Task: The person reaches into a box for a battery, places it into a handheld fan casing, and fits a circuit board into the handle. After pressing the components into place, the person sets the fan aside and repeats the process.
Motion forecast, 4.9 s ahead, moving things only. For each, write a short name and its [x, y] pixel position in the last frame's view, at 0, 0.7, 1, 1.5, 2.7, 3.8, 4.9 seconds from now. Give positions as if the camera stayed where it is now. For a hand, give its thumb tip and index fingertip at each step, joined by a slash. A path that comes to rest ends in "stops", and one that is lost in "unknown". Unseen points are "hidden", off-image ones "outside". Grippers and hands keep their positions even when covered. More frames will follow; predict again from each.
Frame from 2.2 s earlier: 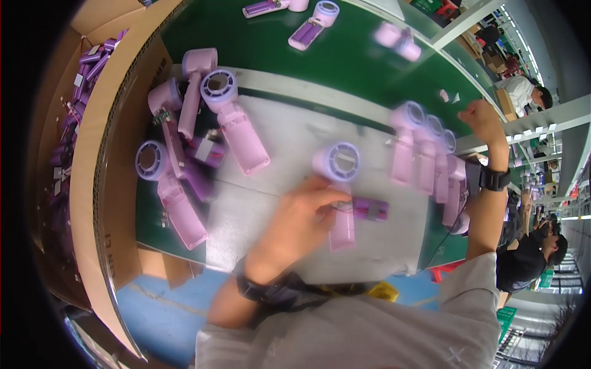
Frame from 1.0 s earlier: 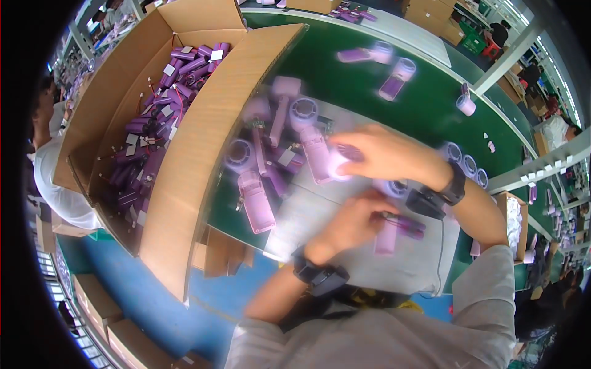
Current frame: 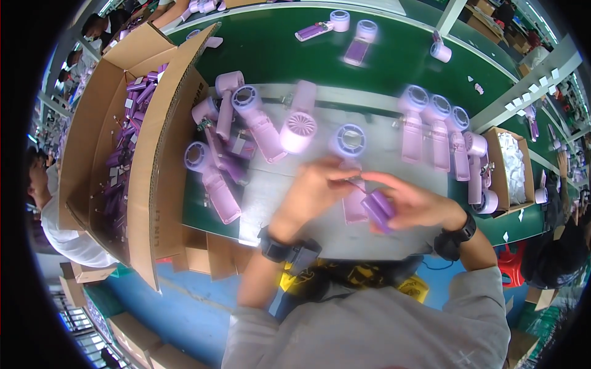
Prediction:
pink handheld fan casing: [352, 171] [350, 177] [350, 179] [348, 180] [362, 186] [359, 185] [348, 175]
purple battery pack: [379, 211] [363, 213] [359, 211] [355, 210] [365, 216] [361, 216] [349, 208]
left hand: [345, 185]/[356, 168] [348, 191]/[356, 171] [346, 192]/[357, 172] [340, 193]/[357, 173] [349, 195]/[365, 175] [356, 207]/[364, 177] [348, 211]/[357, 173]
right hand: [388, 228]/[362, 182] [371, 236]/[360, 194] [364, 233]/[360, 196] [362, 237]/[356, 200] [370, 233]/[369, 200] [364, 232]/[373, 212] [353, 225]/[356, 184]

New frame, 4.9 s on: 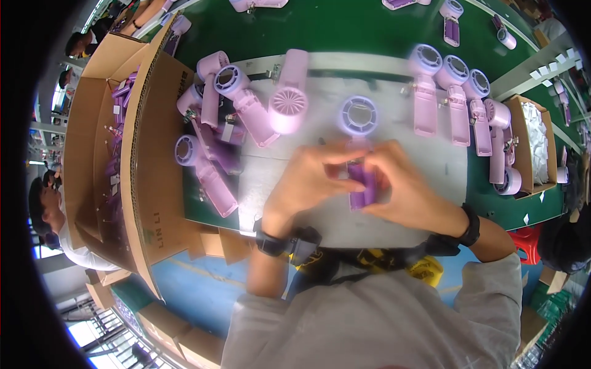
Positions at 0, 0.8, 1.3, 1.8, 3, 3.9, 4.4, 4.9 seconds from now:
pink handheld fan casing: [359, 148] [370, 148] [387, 132] outside stops
purple battery pack: [361, 185] [371, 189] [387, 171] outside stops
pink handheld fan casing: [256, 4] [256, 4] [256, 4] [256, 4] [365, 176] [373, 165] stops
purple battery pack: [226, 158] [226, 158] [226, 158] [226, 158] [243, 156] [381, 173] [384, 183] [384, 190]
left hand: [358, 192]/[366, 150] [368, 187]/[371, 149] [380, 177]/[386, 140] [361, 145]/[371, 140] [232, 134]/[229, 131] [359, 177]/[355, 159] [359, 183]/[361, 168] [351, 185]/[360, 172]
right hand: [364, 208]/[364, 164] [371, 178]/[376, 169] [386, 183]/[386, 146] [354, 15]/outside [380, 211]/[400, 194] [367, 168]/[370, 159] [374, 181]/[371, 172] [367, 194]/[370, 176]

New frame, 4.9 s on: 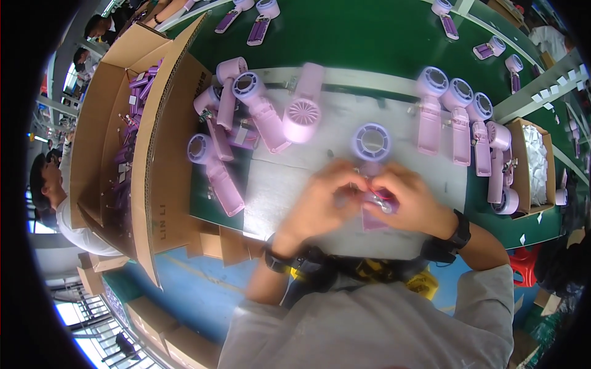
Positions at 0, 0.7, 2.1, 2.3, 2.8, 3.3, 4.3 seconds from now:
purple battery pack: [384, 201] [376, 200] hidden hidden hidden hidden [391, 191]
right hand: [368, 206]/[371, 188] [364, 213]/[371, 193] [373, 197]/[372, 190] [372, 197]/[372, 191] [374, 196]/[374, 191] [370, 197]/[376, 193] [376, 192]/[372, 172]

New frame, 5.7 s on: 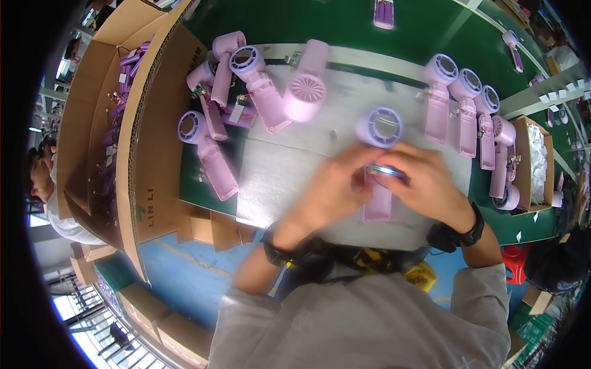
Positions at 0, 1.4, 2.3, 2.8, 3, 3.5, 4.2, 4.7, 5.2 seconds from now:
pink handheld fan casing: [380, 161] [377, 163] [376, 164] [376, 163] [372, 166] [371, 164] [370, 163] [358, 166] [352, 165]
left hand: [367, 188]/[381, 149] [363, 189]/[383, 153] [364, 173]/[377, 155] [361, 174]/[384, 161] [358, 173]/[381, 162] [356, 181]/[380, 165] [360, 182]/[376, 164] [345, 189]/[364, 169] [335, 189]/[353, 170]
right hand: [389, 179]/[380, 161] [384, 179]/[385, 168] [383, 176]/[386, 160] [384, 174]/[392, 163] [400, 185]/[403, 171] [415, 193]/[416, 185] [412, 192]/[412, 182] [410, 199]/[411, 190] [515, 155]/[519, 151]

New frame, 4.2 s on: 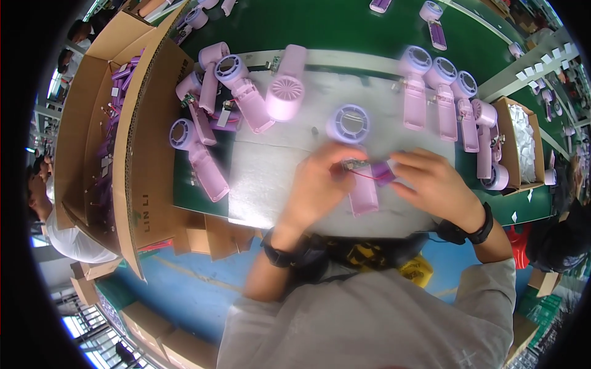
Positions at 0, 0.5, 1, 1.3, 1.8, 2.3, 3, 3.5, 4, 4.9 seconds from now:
pink handheld fan casing: [356, 157] [347, 158] [346, 155] [346, 160] [357, 157] [360, 157] [360, 157] [361, 156] [362, 157] [368, 157]
purple battery pack: [386, 172] [382, 172] [383, 172] [383, 172] [395, 192] [398, 192] [370, 196] [370, 193] [368, 193] [373, 193]
left hand: [348, 177]/[362, 158] [334, 184]/[350, 162] [324, 185]/[340, 165] [331, 181]/[346, 162] [350, 175]/[361, 153] [357, 174]/[365, 152] [356, 174]/[367, 153] [354, 174]/[369, 152] [361, 186]/[370, 157] [372, 197]/[377, 155]
right hand: [401, 182]/[400, 172] [400, 189]/[398, 179] [500, 135]/[504, 130] [481, 156]/[484, 138] [397, 202]/[380, 180] [408, 225]/[379, 166] [377, 221]/[369, 179] [378, 217]/[371, 187] [372, 214]/[375, 186] [373, 185]/[376, 174]

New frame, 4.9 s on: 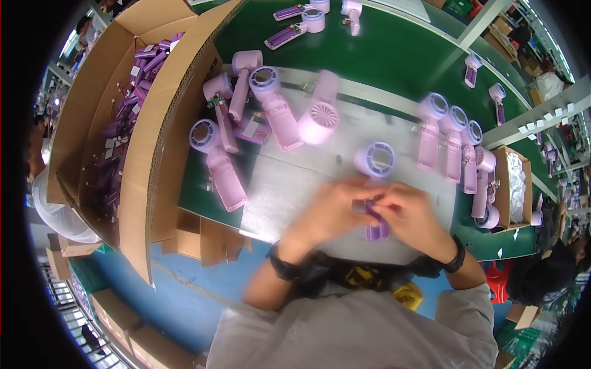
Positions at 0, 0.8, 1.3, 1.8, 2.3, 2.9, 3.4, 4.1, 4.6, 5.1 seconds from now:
pink handheld fan casing: [376, 187] [406, 61] [433, 51] stops
purple battery pack: [376, 220] [402, 72] [420, 69] [445, 65] stops
pink handheld fan casing: [352, 16] [352, 16] [379, 30] [395, 168] [384, 178] [371, 174] [376, 178] [381, 193] [379, 193] [377, 195]
purple battery pack: [252, 130] [252, 130] [252, 130] [252, 130] [253, 144] [255, 160] [415, 180] [397, 219] [389, 221] hidden
left hand: [375, 224]/[385, 187] [370, 201]/[373, 180] [381, 200]/[383, 186] [301, 162]/[291, 132] [292, 150]/[273, 123] [281, 161]/[270, 149] [361, 195]/[362, 173] [367, 221]/[374, 204] [364, 224]/[374, 212] [356, 216]/[363, 202]
right hand: [377, 214]/[382, 204] [404, 80]/[407, 64] [398, 48]/[395, 44] [398, 205]/[403, 202] [386, 192]/[391, 191] [380, 190]/[379, 188] [389, 181]/[398, 177] [381, 216]/[387, 209] [376, 219]/[379, 208] [388, 198]/[393, 191]

